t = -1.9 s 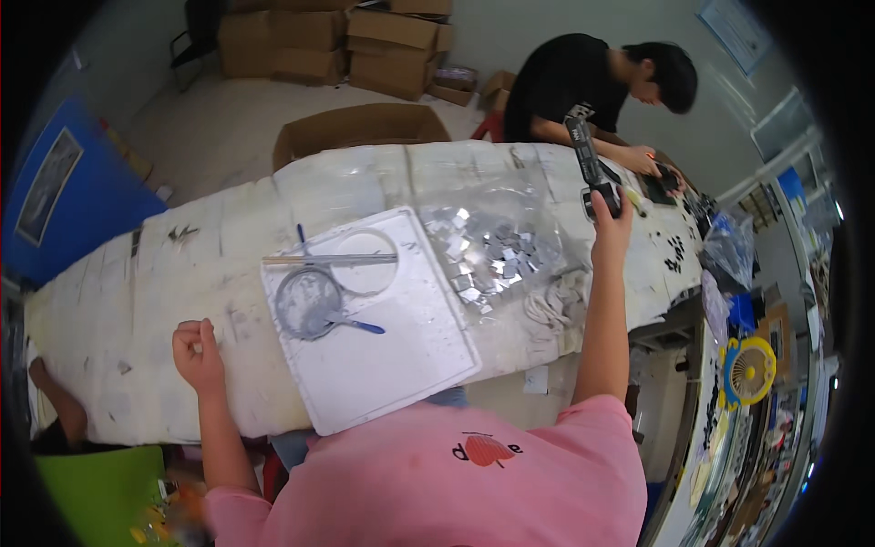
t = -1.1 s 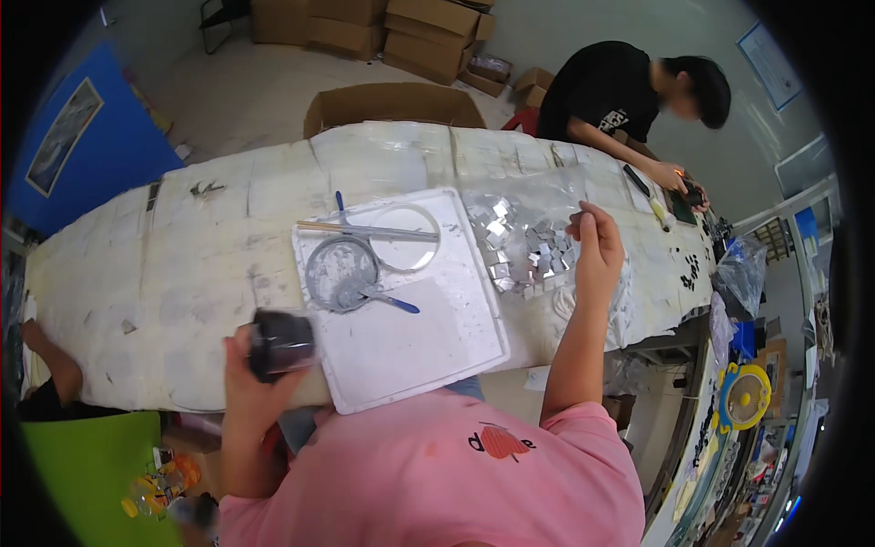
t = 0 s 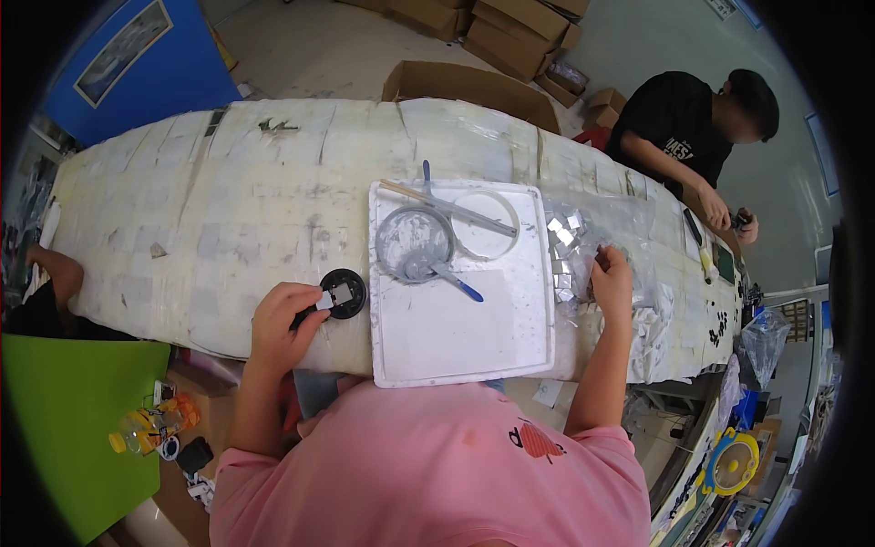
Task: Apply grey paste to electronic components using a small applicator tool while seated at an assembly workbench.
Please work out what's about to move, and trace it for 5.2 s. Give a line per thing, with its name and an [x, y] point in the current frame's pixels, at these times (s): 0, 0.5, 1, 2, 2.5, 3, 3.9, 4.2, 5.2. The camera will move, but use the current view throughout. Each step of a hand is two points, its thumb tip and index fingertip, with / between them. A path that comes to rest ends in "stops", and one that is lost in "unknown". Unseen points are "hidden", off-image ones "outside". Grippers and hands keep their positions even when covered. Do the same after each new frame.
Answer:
black electronic device with round head: [321, 304] [322, 303] [317, 311] [317, 306] [317, 308] [316, 309] [302, 306] stops
right hand: [590, 260]/[592, 255] [621, 246]/[623, 242] [354, 294]/[350, 286] [361, 341]/[341, 291] [365, 306]/[348, 295] [368, 336]/[346, 299] [380, 368]/[365, 333] [375, 367]/[361, 332] [399, 376]/[378, 360]

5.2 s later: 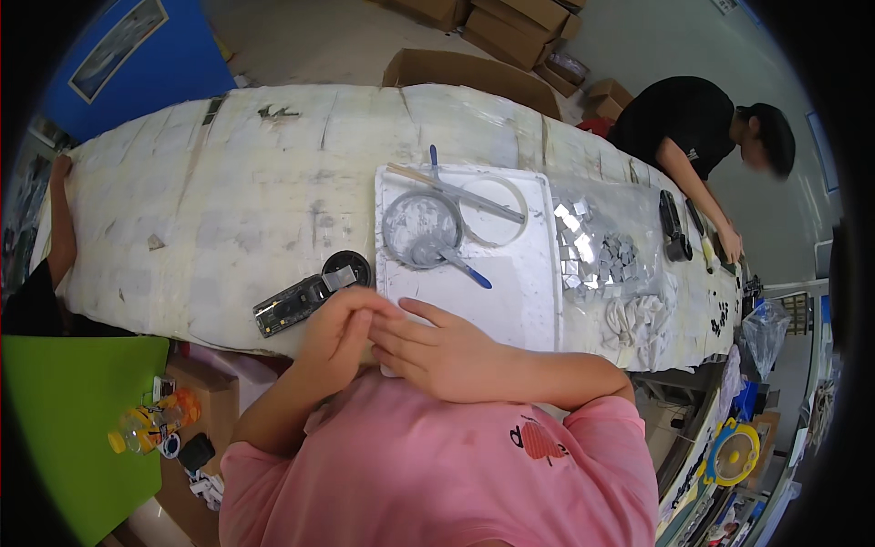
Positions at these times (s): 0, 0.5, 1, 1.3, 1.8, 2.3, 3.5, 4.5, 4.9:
black electronic device with round head: [312, 293] [319, 286] [322, 275] [327, 275] [324, 279] [324, 276] [317, 286] stops
blue-handled paste applicator: [468, 269] [466, 268] [460, 270] [471, 270] [454, 270] [471, 272] [352, 282] [470, 267] [466, 262]
left hand: [363, 314]/[379, 301] [337, 309]/[303, 251] [343, 287]/[316, 235] [345, 282]/[330, 247] [332, 282]/[326, 265] [332, 281]/[324, 266] [329, 292]/[314, 271] stops
right hand: [405, 366]/[384, 349] [476, 284]/[485, 271] [470, 280]/[476, 282] [485, 287]/[488, 290] [473, 296]/[471, 288] [490, 298]/[489, 284] [383, 304]/[370, 285] [494, 282]/[489, 274] [489, 275]/[484, 266]

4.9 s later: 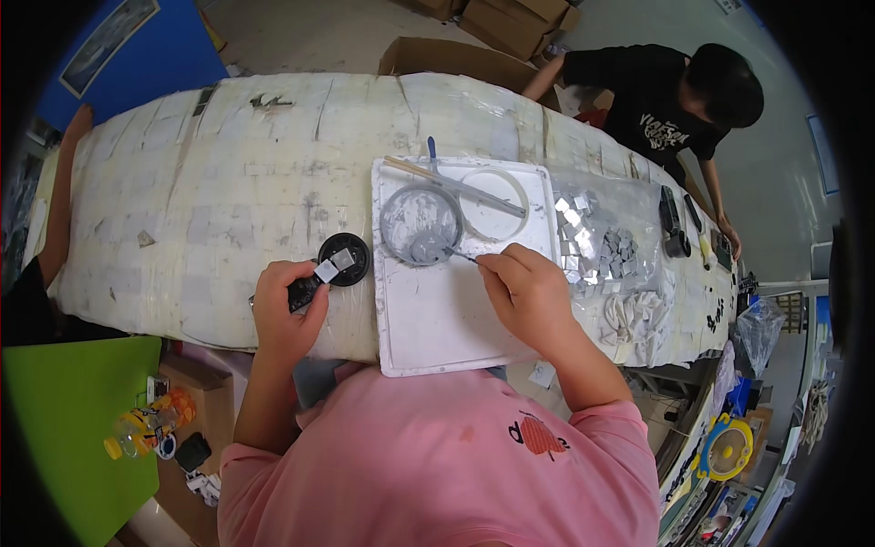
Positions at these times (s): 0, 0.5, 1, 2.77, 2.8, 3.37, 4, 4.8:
blue-handled paste applicator: [466, 257] [461, 267] [467, 256] [355, 280] [354, 280] [408, 265] [464, 251] [457, 268]
small silver square plate: [325, 271] [326, 270] hidden [331, 271] [331, 270] [334, 263] [338, 260] [343, 257]
right hand: [489, 270]/[484, 261] [476, 273]/[470, 266] [487, 260]/[483, 253] [395, 317]/[372, 289] [394, 316]/[371, 287] [437, 293]/[422, 273] [482, 271]/[479, 253] [479, 277]/[471, 267]

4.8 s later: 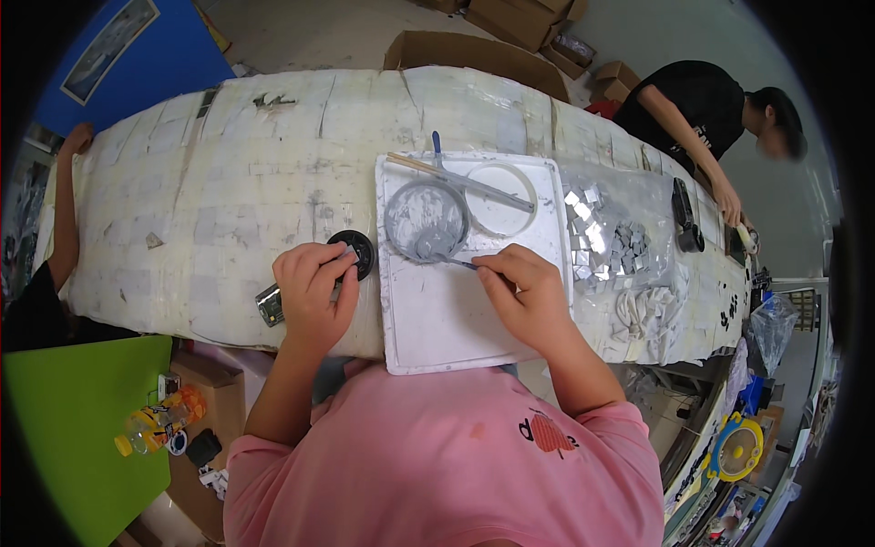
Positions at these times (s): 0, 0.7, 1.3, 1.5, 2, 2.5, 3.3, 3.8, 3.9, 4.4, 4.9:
black electronic device with round head: [325, 273] [327, 273] [323, 275] [322, 276] [326, 275] [327, 276] [273, 248] [244, 233] [198, 225] [147, 232] [147, 232]
blue-handled paste applicator: [463, 264] [470, 263] [408, 243] [386, 251] [372, 265] [372, 270] [372, 271] [429, 236] [465, 225] [463, 248] [460, 265]
small silver square plate: [349, 254] [350, 255] [348, 257] [347, 256] [349, 255] [352, 255] [283, 224] [251, 209] [197, 198] [134, 193] hidden
left hand: [349, 271]/[351, 258] [350, 271]/[353, 258] [347, 280]/[348, 266] [343, 285]/[343, 272] [349, 289]/[320, 256] [344, 286]/[321, 254] unknown
right hand: [486, 273]/[478, 263] [493, 270]/[483, 259] [435, 240]/[423, 240] [407, 250]/[398, 246] [404, 286]/[384, 271] [404, 308]/[381, 282] [402, 308]/[379, 284] [461, 262]/[446, 245] [485, 251]/[477, 232] [484, 271]/[479, 255] [595, 215]/[604, 194]

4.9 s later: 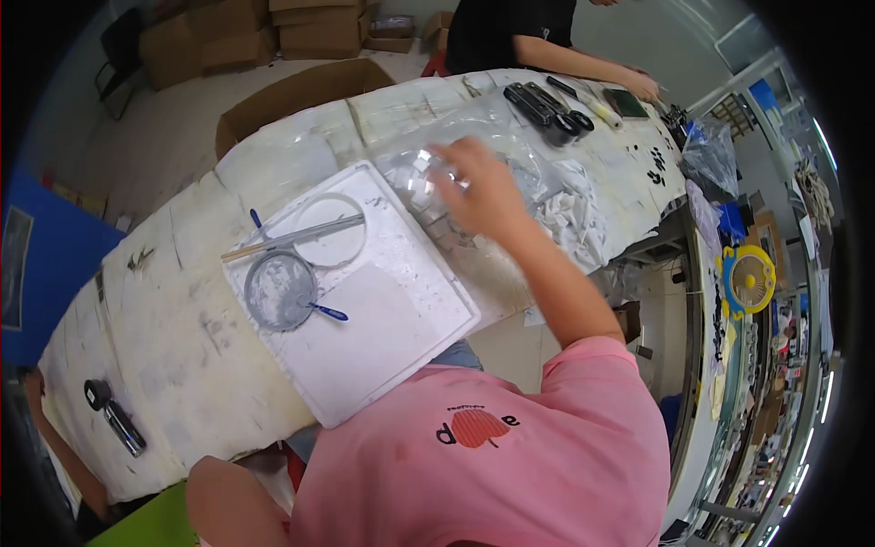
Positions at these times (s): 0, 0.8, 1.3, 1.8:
bunch of black electronic devices: [547, 114] [544, 120] [529, 92] [161, 385]
right hand: [432, 179]/[431, 153] [532, 134]/[549, 105] [496, 105]/[503, 47] [205, 408]/[135, 337]

